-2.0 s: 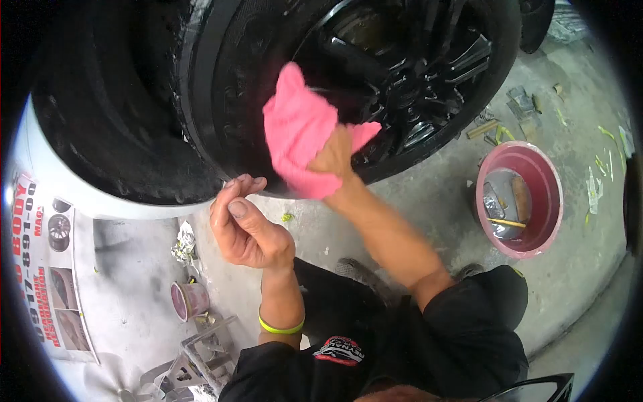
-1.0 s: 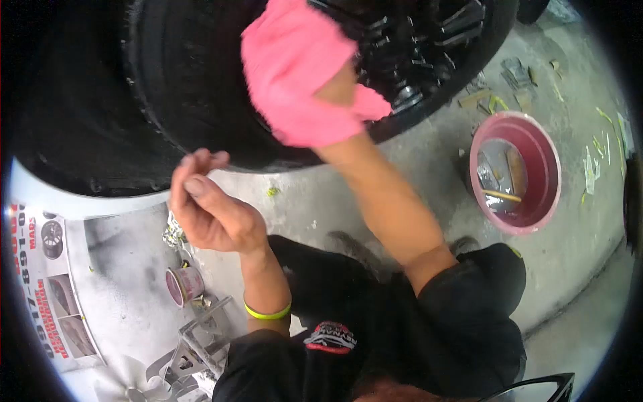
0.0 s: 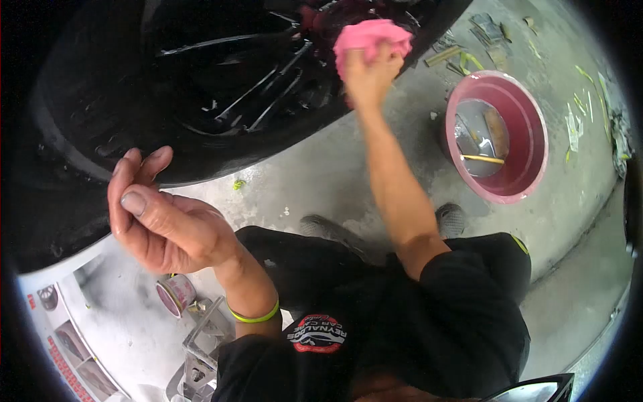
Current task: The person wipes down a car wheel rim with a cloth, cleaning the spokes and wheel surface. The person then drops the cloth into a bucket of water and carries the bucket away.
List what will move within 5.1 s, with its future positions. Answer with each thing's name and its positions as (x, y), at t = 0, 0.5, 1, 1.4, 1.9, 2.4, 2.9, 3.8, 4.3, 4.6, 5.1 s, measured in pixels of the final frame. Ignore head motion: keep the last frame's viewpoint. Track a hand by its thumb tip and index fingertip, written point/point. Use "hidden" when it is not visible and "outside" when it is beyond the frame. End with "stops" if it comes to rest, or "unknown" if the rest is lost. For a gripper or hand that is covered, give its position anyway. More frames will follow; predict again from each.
pink cloth: (370, 40) (356, 43) (354, 58) (385, 48) (373, 45) (358, 85) (330, 91) (300, 90) (295, 117) (288, 107) (304, 95)
left hand: (128, 194)/(121, 162) (200, 129)/(197, 91) (238, 96)/(241, 70) (244, 95)/(247, 70) (255, 94)/(260, 71) (214, 133)/(214, 102) (192, 146)/(192, 118) (205, 142)/(200, 110) (202, 129)/(198, 103) (169, 157)/(164, 130) (169, 161)/(167, 127)
right hand: (349, 42)/(383, 33) (343, 52)/(341, 51) (330, 63)/(332, 52) (376, 46)/(385, 39) (355, 46)/(371, 37) (337, 82)/(339, 81) (312, 93)/(306, 91) (280, 114)/(286, 108) (293, 106)/(292, 108) (293, 96)/(294, 96) (273, 112)/(290, 87)

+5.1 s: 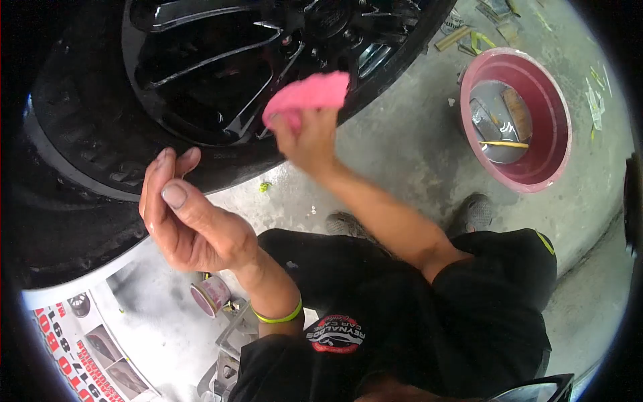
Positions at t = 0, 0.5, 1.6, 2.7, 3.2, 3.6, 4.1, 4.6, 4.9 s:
pink cloth: (306, 96) (281, 116) (284, 141) (372, 64) (413, 36) (400, 43) (423, 3) (391, 18) outside
left hand: (166, 185)/(162, 154) (174, 197)/(169, 172) (165, 197)/(160, 175) (280, 76)/(252, 75) (279, 74)/(255, 69) stops
right hand: (279, 117)/(290, 91) (258, 132)/(273, 110) (274, 133)/(275, 121) (368, 72)/(371, 72) (415, 35)/(417, 32) (396, 29)/(387, 31) outside/(408, 3) (418, 3)/(403, 4) outside

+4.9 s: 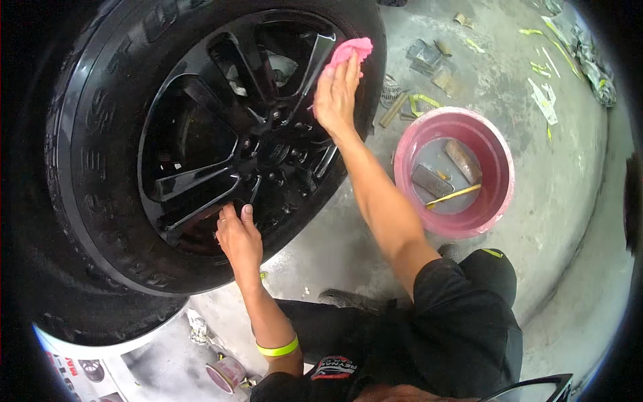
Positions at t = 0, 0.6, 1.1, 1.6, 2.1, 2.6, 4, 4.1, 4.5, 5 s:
pink cloth: (349, 54) (289, 125) (325, 83) (327, 45) (359, 67) (386, 54) (413, 27) (408, 17) (421, 20) (410, 51)
left hand: (245, 203)/(230, 198) (242, 204)/(229, 199) (243, 206)/(230, 203) (242, 208)/(230, 204) (242, 208)/(231, 205) (245, 214)/(226, 209) (262, 215)/(225, 205) (262, 215)/(224, 205) (264, 213)/(227, 203) (265, 209)/(229, 203)
right hand: (329, 67)/(341, 52) (277, 136)/(284, 122) (309, 85)/(309, 71) (295, 36)/(304, 24) (347, 33)/(355, 36) (352, 29)/(342, 46) outside outside unknown

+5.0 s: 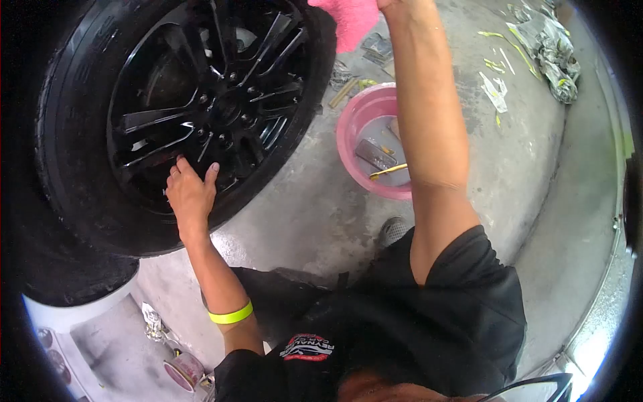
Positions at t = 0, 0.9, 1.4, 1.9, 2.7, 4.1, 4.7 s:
pink cloth: (350, 18) (356, 39) (392, 144) stops
pink plastic bucket: (384, 142) (384, 142) (384, 142) (398, 146) (397, 131) (577, 296) hidden
left hand: (213, 163)/(181, 157) (213, 165)/(180, 154) (213, 165)/(179, 154) (216, 161)/(181, 155) (223, 183)/(185, 157) unknown
right hand: outside (323, 19)/(334, 19) (448, 113)/(448, 113) (456, 124)/(445, 130) (456, 135)/(462, 137) (577, 298)/(572, 300) unknown

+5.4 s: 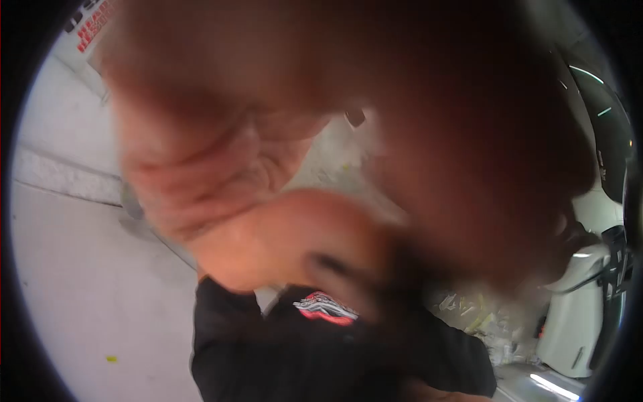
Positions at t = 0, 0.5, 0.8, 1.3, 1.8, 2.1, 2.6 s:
pink plastic bucket: hidden (402, 271) (404, 266) (404, 276) (404, 282) (404, 287) (407, 308)
black-framed eyeglasses: (522, 311) (513, 320) (464, 224) (287, 140) hidden hidden hidden
left hand: (190, 277)/(285, 216) (484, 278)/(502, 256) (415, 176)/(428, 154) (283, 118)/(279, 110) unknown
right hand: (445, 212)/(449, 221) (467, 207)/(470, 212) (416, 259)/(421, 264) (400, 283)/(406, 286) (401, 289)/(405, 292) (402, 291)/(405, 297) (404, 309)/(405, 307)

